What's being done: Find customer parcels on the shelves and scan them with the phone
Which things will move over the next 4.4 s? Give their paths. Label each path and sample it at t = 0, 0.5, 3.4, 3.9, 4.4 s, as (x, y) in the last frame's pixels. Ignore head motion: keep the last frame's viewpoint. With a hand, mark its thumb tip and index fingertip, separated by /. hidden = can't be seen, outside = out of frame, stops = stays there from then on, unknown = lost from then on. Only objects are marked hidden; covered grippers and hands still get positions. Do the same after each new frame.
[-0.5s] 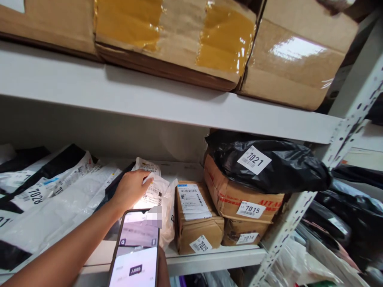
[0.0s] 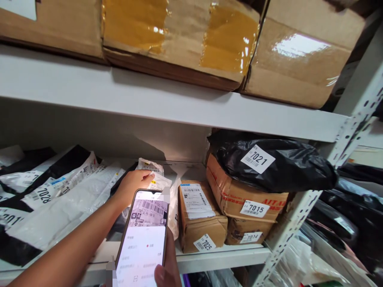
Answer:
smartphone: (144, 239) (144, 237) hidden hidden (144, 253)

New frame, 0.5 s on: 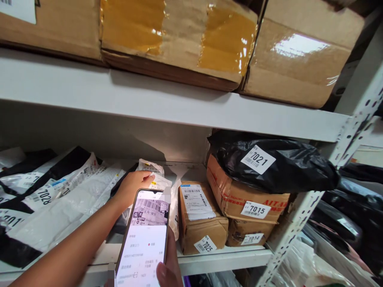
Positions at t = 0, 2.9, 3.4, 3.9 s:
smartphone: (144, 239) hidden hidden (144, 255)

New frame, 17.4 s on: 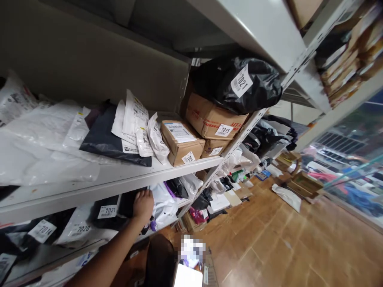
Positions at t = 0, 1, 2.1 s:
left hand: (150, 198)/(150, 194) (167, 198)/(155, 192) (170, 200)/(158, 192)

